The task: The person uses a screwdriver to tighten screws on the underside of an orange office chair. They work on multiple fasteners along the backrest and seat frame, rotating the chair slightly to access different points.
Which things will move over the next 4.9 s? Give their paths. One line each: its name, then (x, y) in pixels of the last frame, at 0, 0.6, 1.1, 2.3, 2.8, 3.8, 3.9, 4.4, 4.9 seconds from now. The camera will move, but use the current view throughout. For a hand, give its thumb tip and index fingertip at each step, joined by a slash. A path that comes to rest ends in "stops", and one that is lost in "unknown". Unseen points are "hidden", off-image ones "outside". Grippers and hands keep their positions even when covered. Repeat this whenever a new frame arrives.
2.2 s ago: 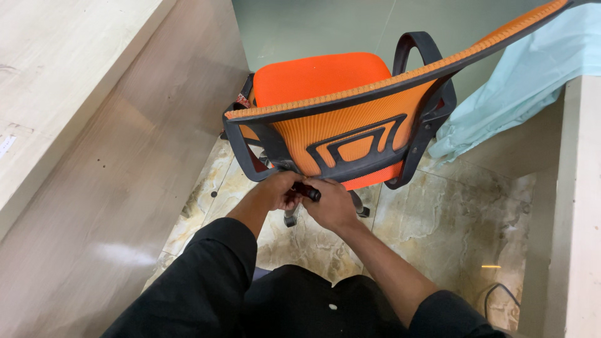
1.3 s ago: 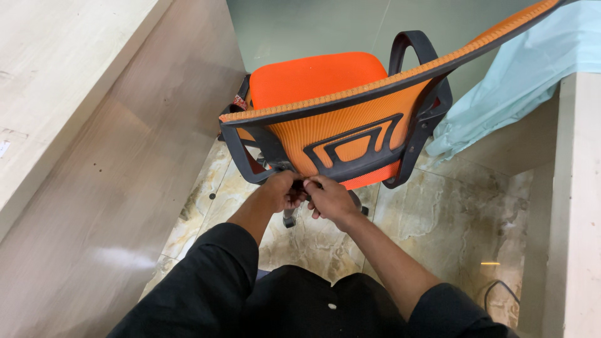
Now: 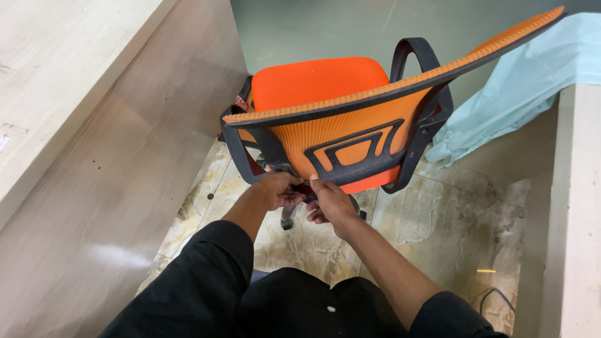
left hand: (301, 179)/(303, 185) (295, 176)/(299, 176) (293, 173)/(297, 177) (290, 173)/(299, 178) (287, 172)/(295, 175) (289, 175)/(295, 175) (287, 174)/(293, 176) stops
right hand: (315, 180)/(309, 190) (301, 200)/(294, 185) (307, 198)/(297, 181) (303, 186)/(307, 171) (300, 193)/(300, 181) (299, 195)/(299, 179) (299, 190)/(302, 176) (302, 195)/(298, 175) (308, 202)/(294, 184)

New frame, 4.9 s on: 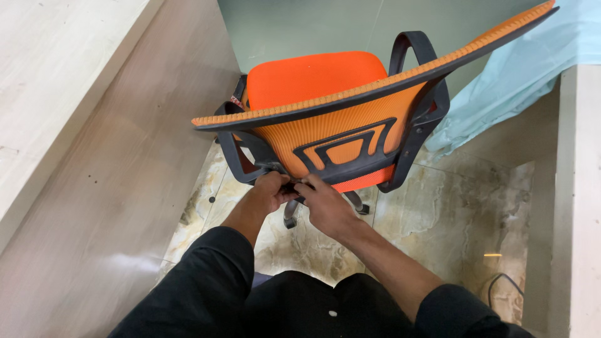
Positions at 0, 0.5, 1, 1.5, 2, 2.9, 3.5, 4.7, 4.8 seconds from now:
left hand: (286, 175)/(291, 176) (283, 174)/(289, 175) (281, 171)/(287, 171) (279, 170)/(287, 171) (278, 172)/(280, 170) (280, 177)/(282, 175) (278, 170)/(281, 177) (282, 177)/(284, 184) (279, 178)/(285, 181)
right hand: (310, 203)/(295, 185) (301, 200)/(293, 182) (299, 207)/(289, 181) (295, 201)/(285, 179) (295, 203)/(283, 181) (285, 201)/(293, 192) (303, 202)/(292, 179) (297, 208)/(296, 189) (291, 199)/(297, 197)

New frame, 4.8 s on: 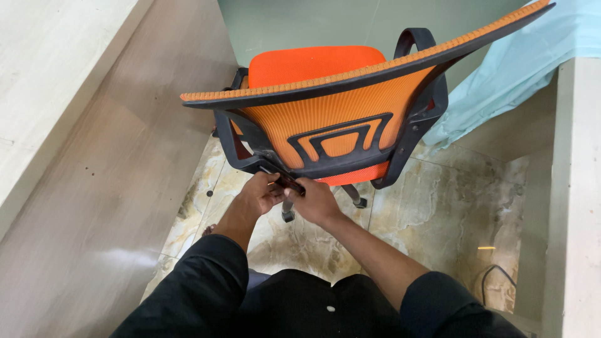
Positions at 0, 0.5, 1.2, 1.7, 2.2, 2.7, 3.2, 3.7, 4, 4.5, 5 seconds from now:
orange office chair: (328, 120) (328, 120) (328, 120) (328, 127) (329, 125) (321, 131) (317, 129) (317, 126) (317, 126) (317, 126) (326, 126)
dark-handled screwdriver: (288, 182) (282, 181) (282, 189) (300, 196) (376, 190) (386, 197) (390, 209) (404, 214) (379, 213) stops
left hand: (278, 173)/(284, 176) (274, 171)/(282, 177) (283, 171)/(282, 181) (290, 156)/(276, 144) (272, 137)/(230, 131) (248, 122)/(221, 106) (254, 125)/(235, 123) (326, 176)/(327, 161) (343, 203)/(345, 196) (342, 191)/(347, 178) (376, 133)/(400, 114)
right hand: (290, 194)/(295, 192) (288, 187)/(291, 198) (280, 203)/(287, 188) (311, 199)/(308, 207) (387, 198)/(378, 202) (384, 209)/(385, 212) (389, 227)/(389, 228) (399, 229)/(396, 232) (378, 227)/(374, 233) (377, 224)/(370, 230) (375, 225)/(367, 230)

